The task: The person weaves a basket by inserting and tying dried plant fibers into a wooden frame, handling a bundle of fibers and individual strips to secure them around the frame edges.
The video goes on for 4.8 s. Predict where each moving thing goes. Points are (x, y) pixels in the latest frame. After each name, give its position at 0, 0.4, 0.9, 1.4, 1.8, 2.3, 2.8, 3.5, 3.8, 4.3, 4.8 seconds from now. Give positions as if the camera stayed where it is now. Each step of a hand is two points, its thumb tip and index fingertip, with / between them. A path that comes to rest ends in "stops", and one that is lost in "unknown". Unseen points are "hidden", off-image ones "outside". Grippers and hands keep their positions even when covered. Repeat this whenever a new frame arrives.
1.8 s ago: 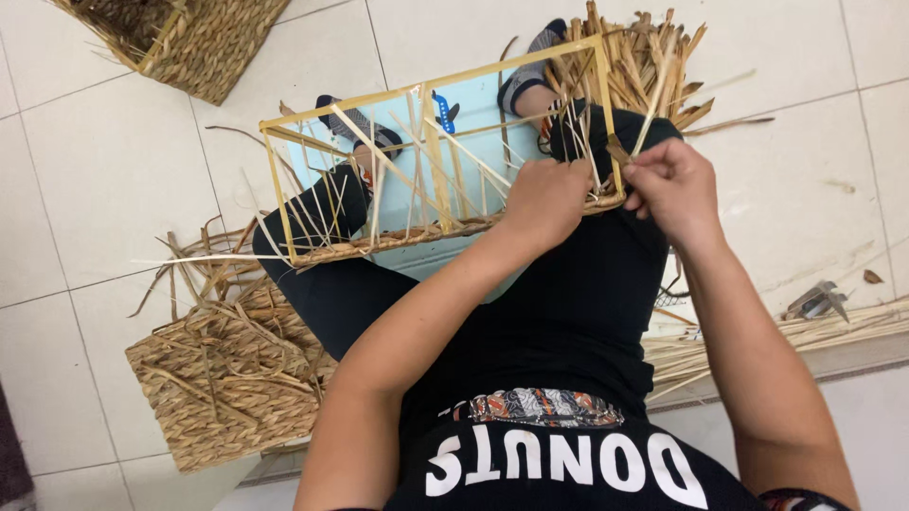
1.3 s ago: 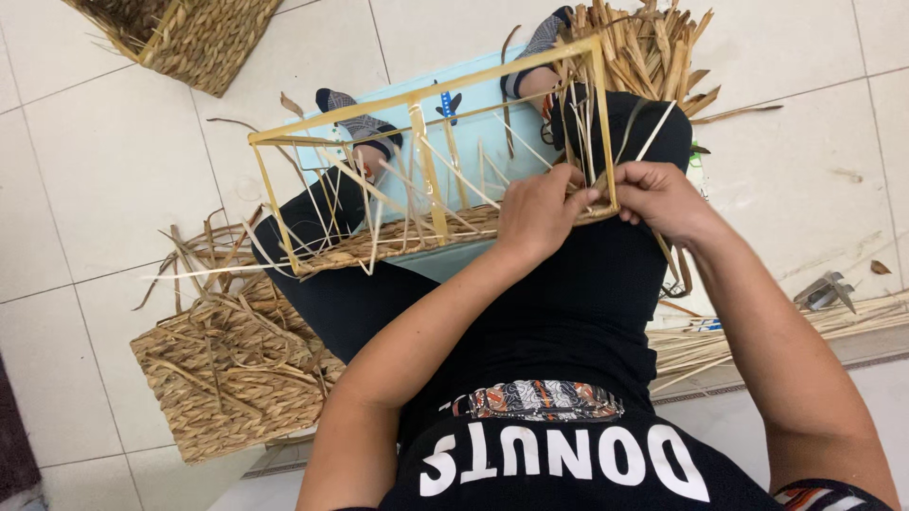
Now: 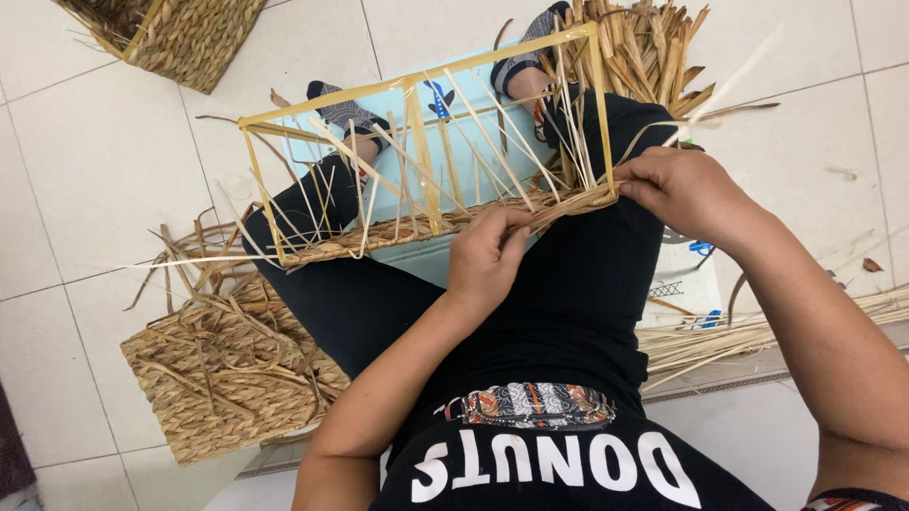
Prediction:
left hand: (524, 229)/(525, 217) (519, 233)/(519, 222) (569, 261)/(566, 257) (580, 221)/(573, 199) (569, 209)/(574, 197) (597, 234)/(603, 221) (539, 194)/(537, 162) (503, 259)/(519, 232) (577, 256)/(564, 208) (544, 210)/(533, 204) (510, 286)/(508, 260)
right hand: (622, 190)/(615, 180) (638, 198)/(626, 188) (612, 200)/(602, 189) (620, 214)/(601, 196) (608, 196)/(600, 188) (600, 186)/(595, 169) (589, 199)/(585, 193) (585, 174)/(579, 173) (585, 177)/(580, 173) (558, 207)/(564, 183) (569, 197)/(572, 193)

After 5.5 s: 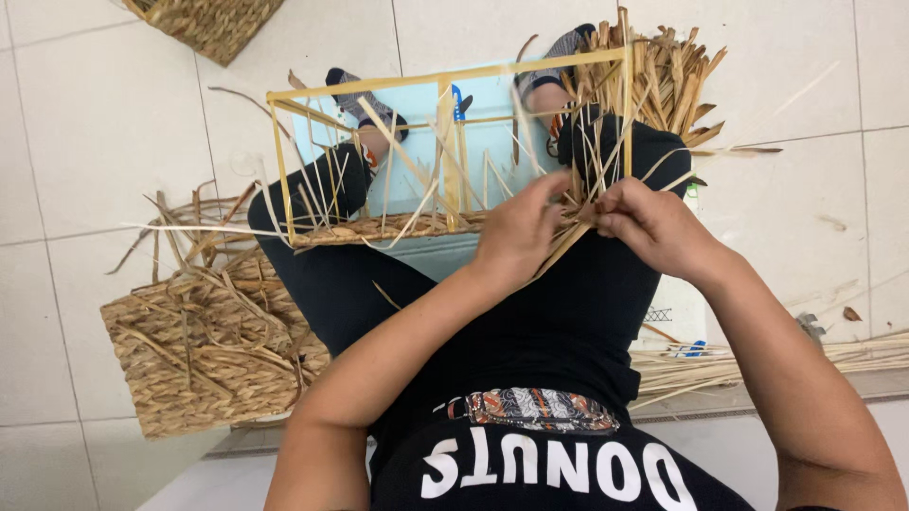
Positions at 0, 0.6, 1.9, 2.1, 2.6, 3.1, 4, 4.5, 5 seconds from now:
wide brown dried fiber strip: hidden hidden (233, 282) (281, 259) (445, 324) (452, 306) (411, 307) (363, 339) (387, 320)
left hand: (565, 206)/(569, 185) (564, 228)/(563, 205) (268, 300)/(270, 292) (307, 322)/(304, 301) (365, 357)/(366, 348) (439, 322)/(424, 249) (218, 351)/(166, 330) (354, 308)/(368, 296) (381, 326)/(389, 320)
right hand: (603, 216)/(608, 208) (591, 229)/(580, 214) (541, 251)/(541, 239) (458, 313)/(448, 304) (481, 302)/(481, 297) (460, 341)/(456, 337) (441, 328)/(412, 311) (424, 354)/(388, 342) (401, 339)/(379, 316)

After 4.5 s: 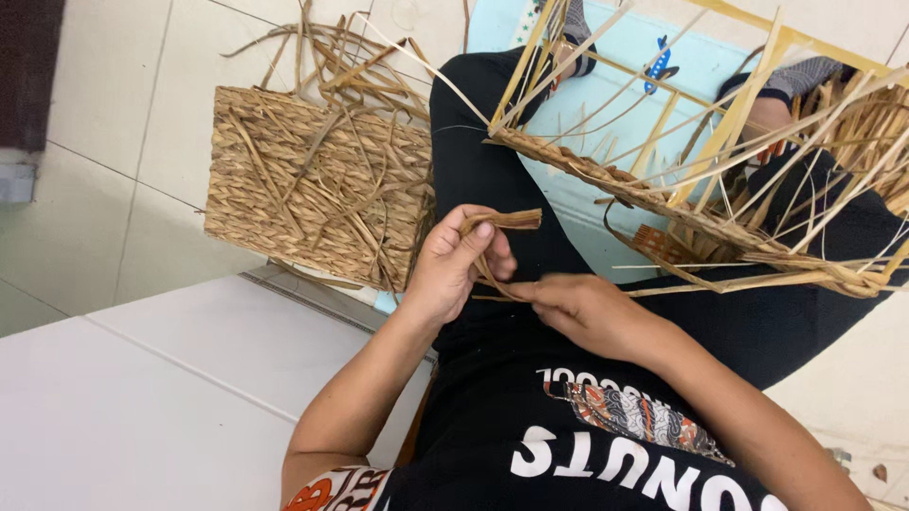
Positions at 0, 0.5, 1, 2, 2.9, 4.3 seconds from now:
wide brown dried fiber strip: (486, 267) (536, 264) (549, 281) (648, 259) (657, 267) (579, 249)
thin brown dried fiber strip: hidden hidden (400, 230) (575, 286) (529, 229) (515, 272)
left hand: (497, 233)/(511, 227) (522, 266)/(528, 263) (389, 213)/(384, 218) (520, 299)/(548, 290) (670, 291)/(666, 271) (747, 285)/(751, 267)
right hand: (539, 313)/(508, 283) (547, 292)/(538, 258) (655, 325)/(645, 310) (633, 289)/(621, 280) (669, 272)/(664, 256) (751, 293)/(752, 280)

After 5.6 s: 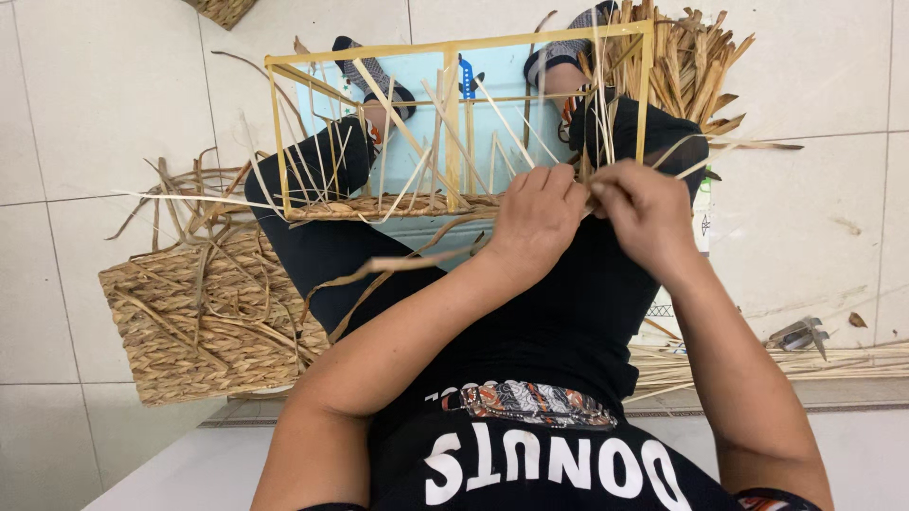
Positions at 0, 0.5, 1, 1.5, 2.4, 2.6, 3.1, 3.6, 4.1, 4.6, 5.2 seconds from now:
wide brown dried fiber strip: (426, 253) (436, 240) (424, 251) (455, 234) (446, 264) (525, 261) (522, 261) (443, 285) (411, 249) (394, 262) (412, 227)
thin brown dried fiber strip: (348, 278) (357, 252) (353, 254) (376, 265) (388, 290) (389, 157) (397, 142) (402, 151) (400, 143) (407, 148) (435, 242)
left hand: (576, 209)/(577, 194) (569, 256)/(561, 233) (543, 196)/(542, 191) (545, 264)/(556, 249) (556, 224)/(570, 190) (530, 216)/(535, 186) (519, 227)/(521, 215) (555, 264)/(526, 230) (519, 217)/(528, 207) (496, 222)/(498, 212) (515, 283)/(514, 280)
right hand: (599, 188)/(595, 185) (597, 175)/(599, 183) (593, 190)/(600, 182) (575, 190)/(578, 187) (563, 203)/(567, 193) (572, 209)/(559, 194) (570, 183)/(563, 180) (570, 184)/(563, 183) (568, 183)/(564, 184) (540, 219)/(545, 203) (550, 210)/(553, 197)

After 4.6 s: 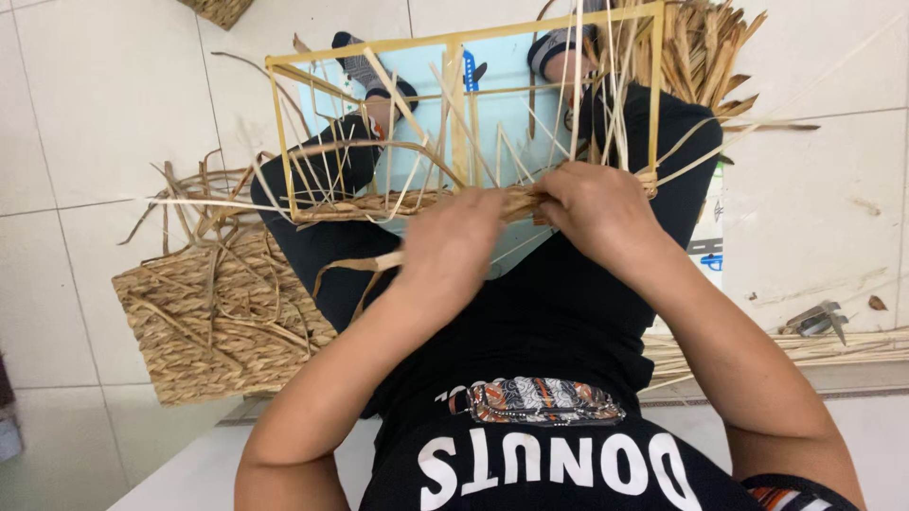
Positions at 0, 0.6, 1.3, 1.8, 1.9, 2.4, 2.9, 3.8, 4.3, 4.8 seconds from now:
wide brown dried fiber strip: (391, 261) (403, 227) (447, 257) (400, 215) (393, 231) (397, 262) (460, 228) (393, 245) (390, 246) (377, 266)
thin brown dried fiber strip: (398, 145) (421, 235) (449, 347) hidden hidden hidden (463, 306) hidden hidden hidden
left hand: (492, 217)/(493, 207) (517, 277)/(516, 274) (545, 204)/(561, 176) (487, 254)/(518, 250) (507, 254)/(527, 227) (521, 225)/(517, 212) (431, 248)/(453, 225) (504, 193)/(505, 185) (486, 249)/(494, 226) (490, 201)/(502, 204)
right hand: (538, 212)/(543, 195) (549, 201)/(551, 188) (568, 220)/(552, 210) (542, 192)/(549, 182) (539, 193)/(545, 185) (543, 190)/(537, 180) (537, 171)/(535, 169) (558, 172)/(576, 152) (524, 194)/(535, 191) (538, 200)/(538, 185)

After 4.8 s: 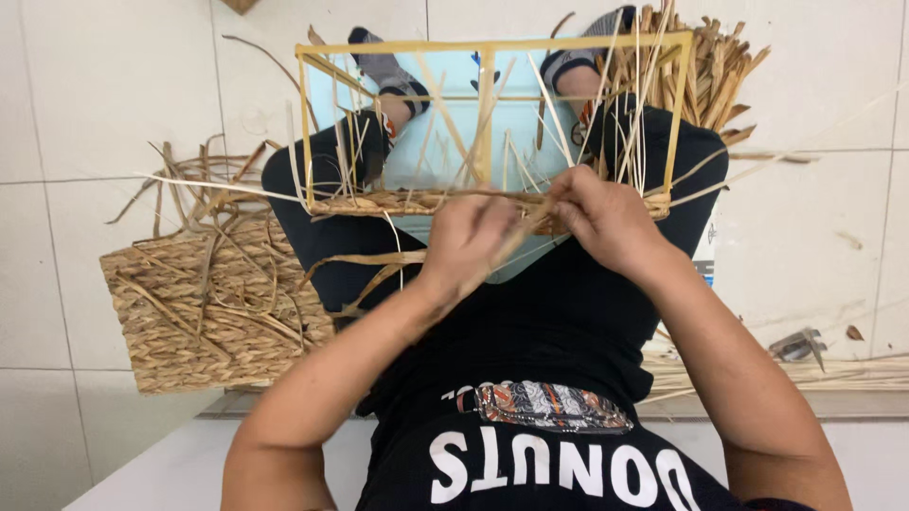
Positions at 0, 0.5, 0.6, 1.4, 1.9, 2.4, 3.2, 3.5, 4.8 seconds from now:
partly woven basket frame: (486, 131) (476, 134) (479, 135) (472, 156) (447, 145) (411, 174) stops
wide brown dried fiber strip: (398, 258) (371, 262) (373, 262) (380, 291) (368, 287) (318, 312) stops
thin brown dried fiber strip: hidden hidden hidden (316, 332) (298, 336) (212, 387) stops
long tan dried fiber strip: (168, 311) (168, 311) (168, 311) (168, 311) (158, 314) (194, 311) (315, 332) (325, 327) (385, 397)
left hand: (506, 204)/(517, 208) (487, 225)/(491, 190) (488, 221)/(491, 201) (248, 301)/(256, 290) (230, 343)/(216, 340) (223, 336)/(219, 332) (323, 391)/(330, 383) (171, 361)/(177, 346) (156, 342)/(146, 341)
right hand: (551, 208)/(552, 193) (529, 220)/(522, 208) (527, 224)/(522, 210) (533, 187)/(537, 185) (579, 208)/(589, 199) (490, 254)/(492, 248) (387, 380)/(361, 347) (433, 342)/(405, 312) (452, 327)/(439, 316)

